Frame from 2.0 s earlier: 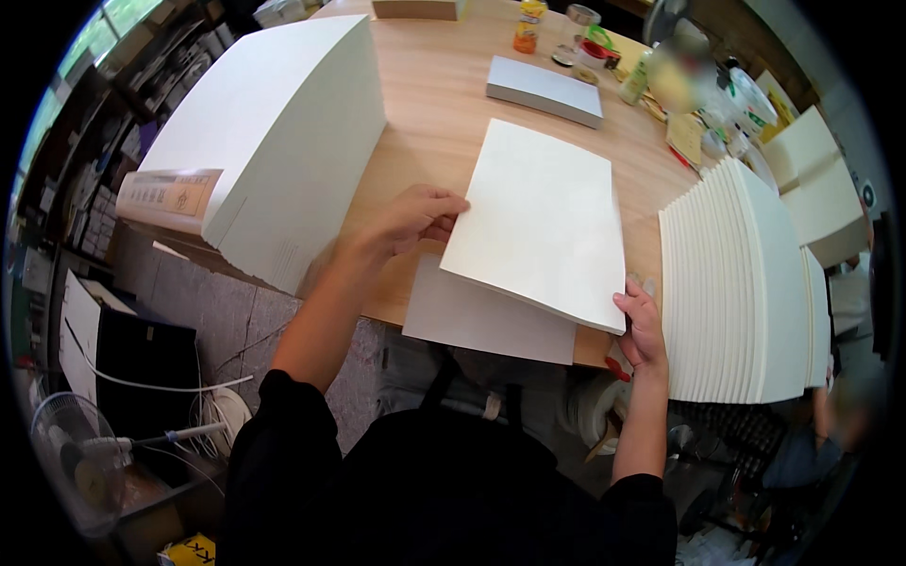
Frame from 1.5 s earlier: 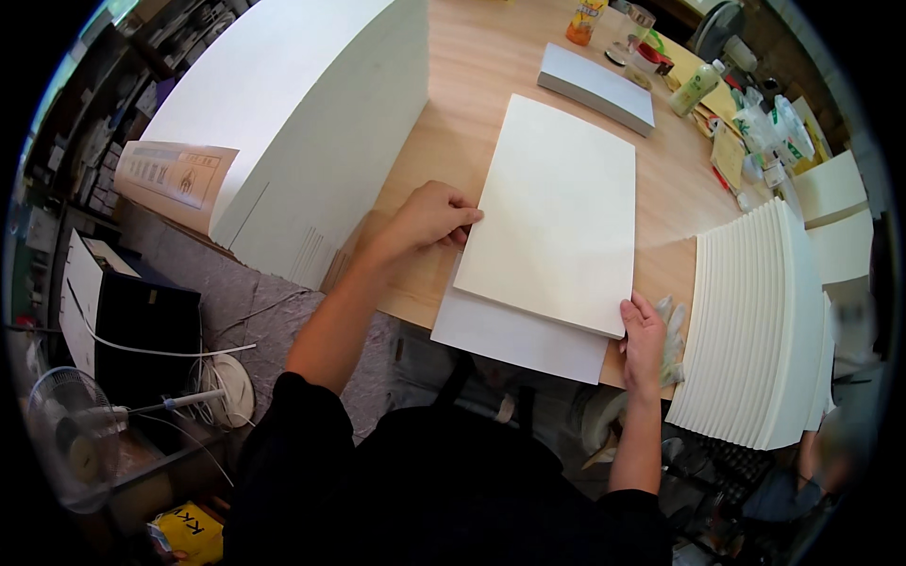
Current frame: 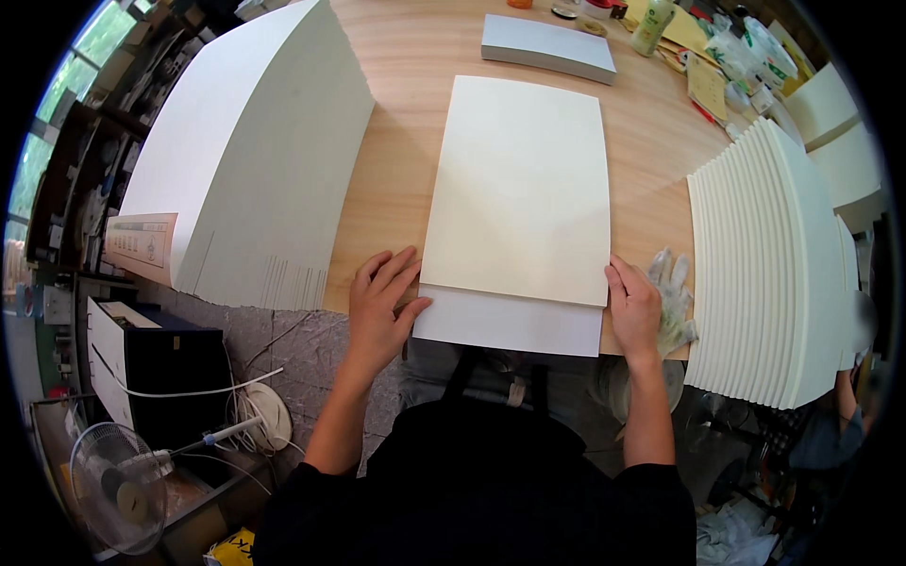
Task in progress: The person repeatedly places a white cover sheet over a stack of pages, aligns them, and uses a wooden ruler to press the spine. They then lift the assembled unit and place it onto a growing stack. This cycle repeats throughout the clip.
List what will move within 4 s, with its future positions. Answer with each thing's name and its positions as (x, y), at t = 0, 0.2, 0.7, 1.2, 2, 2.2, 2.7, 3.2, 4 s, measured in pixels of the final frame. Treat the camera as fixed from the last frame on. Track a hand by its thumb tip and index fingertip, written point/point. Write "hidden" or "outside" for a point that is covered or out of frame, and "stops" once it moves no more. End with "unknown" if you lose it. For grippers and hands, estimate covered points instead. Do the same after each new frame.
white paper pad with brown spine label: (521, 187) (526, 189) (533, 192) (552, 202) (521, 192) (526, 180) (539, 186) (529, 182) (542, 168)
white work glove with red cuff: (670, 304) (670, 304) (670, 304) (657, 299) (662, 305) (662, 305) (662, 305) (651, 305) (481, 297)
left hand: (420, 302)/(418, 262) (421, 300)/(419, 262) (416, 304)/(423, 267) (492, 345)/(522, 284) (456, 302)/(454, 270) (468, 268)/(452, 253) (470, 265)/(457, 248) (510, 250)/(583, 270) (496, 256)/(583, 261)
right hand: (609, 269)/(611, 259) (620, 272)/(616, 274) (601, 290)/(607, 295) (640, 310)/(646, 295) (584, 314)/(599, 283) (581, 279)/(599, 278) (574, 271)/(595, 276) (645, 296)/(648, 280) (444, 300)/(441, 285)

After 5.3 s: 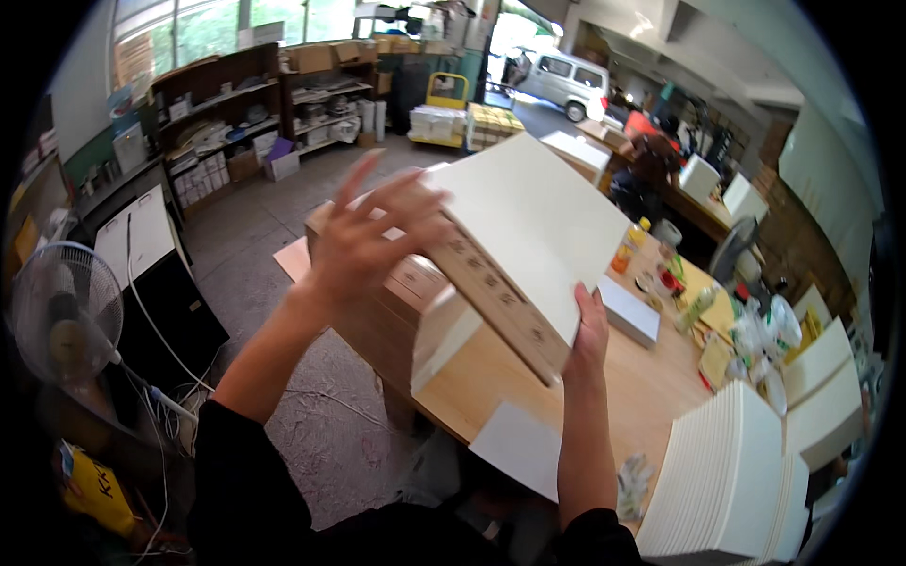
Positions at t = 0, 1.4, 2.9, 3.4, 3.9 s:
white paper pad with brown spine label: (524, 241) (446, 218) stops
white paper pad with brown spine label: (755, 470) (755, 470) (575, 397) (564, 390) (563, 393)
left hand: (429, 244)/(447, 232) (707, 515)/(733, 514) (533, 375)/(530, 384) (509, 382)/(495, 385) (458, 430)/(476, 404)
right hand: (579, 286)/(570, 272) (679, 531)/(693, 526) (616, 463)/(611, 446) (597, 457)/(597, 450) (594, 464)/(597, 457)

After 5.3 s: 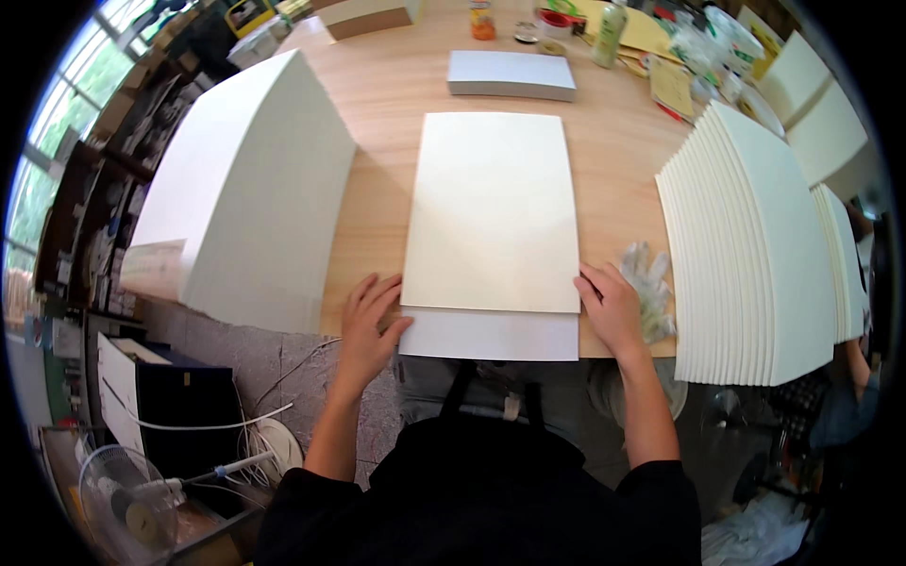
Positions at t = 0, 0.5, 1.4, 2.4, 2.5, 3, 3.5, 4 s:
white paper pad with brown spine label: (493, 208) (495, 210) (499, 207) (493, 193) (497, 194) (496, 198) (497, 207) (527, 170)
white work glove with red cuff: (647, 290) (640, 288) (645, 301) (577, 302) (573, 294) (543, 296) (634, 295) (646, 310)
left hand: (405, 322)/(400, 287) (479, 359)/(501, 293) (454, 289)/(435, 275) (473, 283)/(556, 284) (478, 281)/(557, 284) (504, 271)/(566, 272) (467, 298)/(485, 275) (449, 128)/(456, 138)
right hand: (579, 281)/(581, 267) (619, 302)/(622, 283) (556, 282)/(577, 284) (590, 318)/(586, 306) (565, 326)/(555, 310) (531, 330)/(527, 318) (633, 293)/(632, 282) (571, 183)/(538, 187)

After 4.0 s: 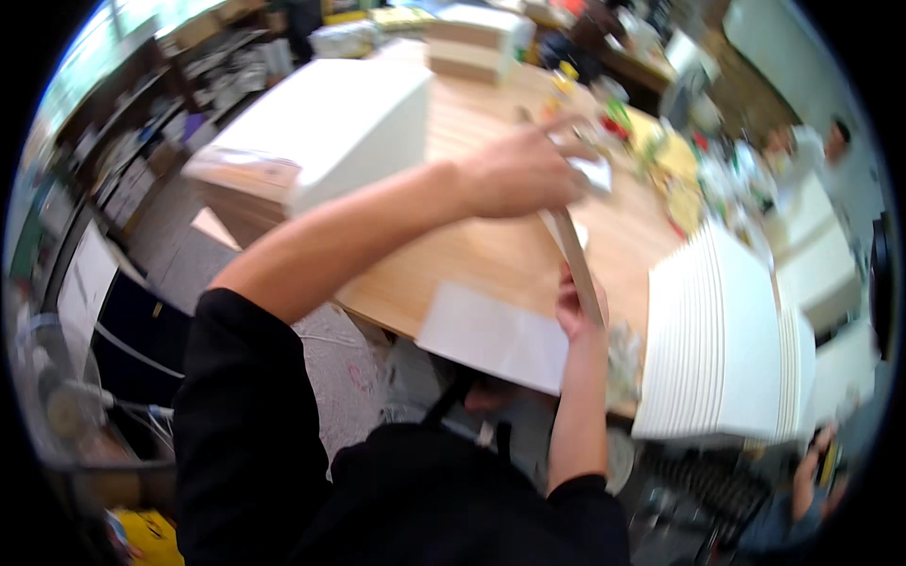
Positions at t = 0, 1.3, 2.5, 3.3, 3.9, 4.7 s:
white paper pad with brown spine label: (569, 241) (345, 108) stops
white paper pad: (743, 325) (743, 325) (752, 353) (721, 322) (545, 278) (527, 269)
left hand: (542, 190)/(544, 198) (172, 148)/(178, 119) (720, 377)/(741, 374) (710, 253)/(711, 245) (486, 251)/(490, 263) (453, 263)/(447, 266)
right hand: (591, 263)/(566, 258) (577, 301)/(573, 291) (697, 422)/(726, 410) (715, 451)/(699, 425) (611, 340)/(600, 319) (584, 336)/(581, 329)

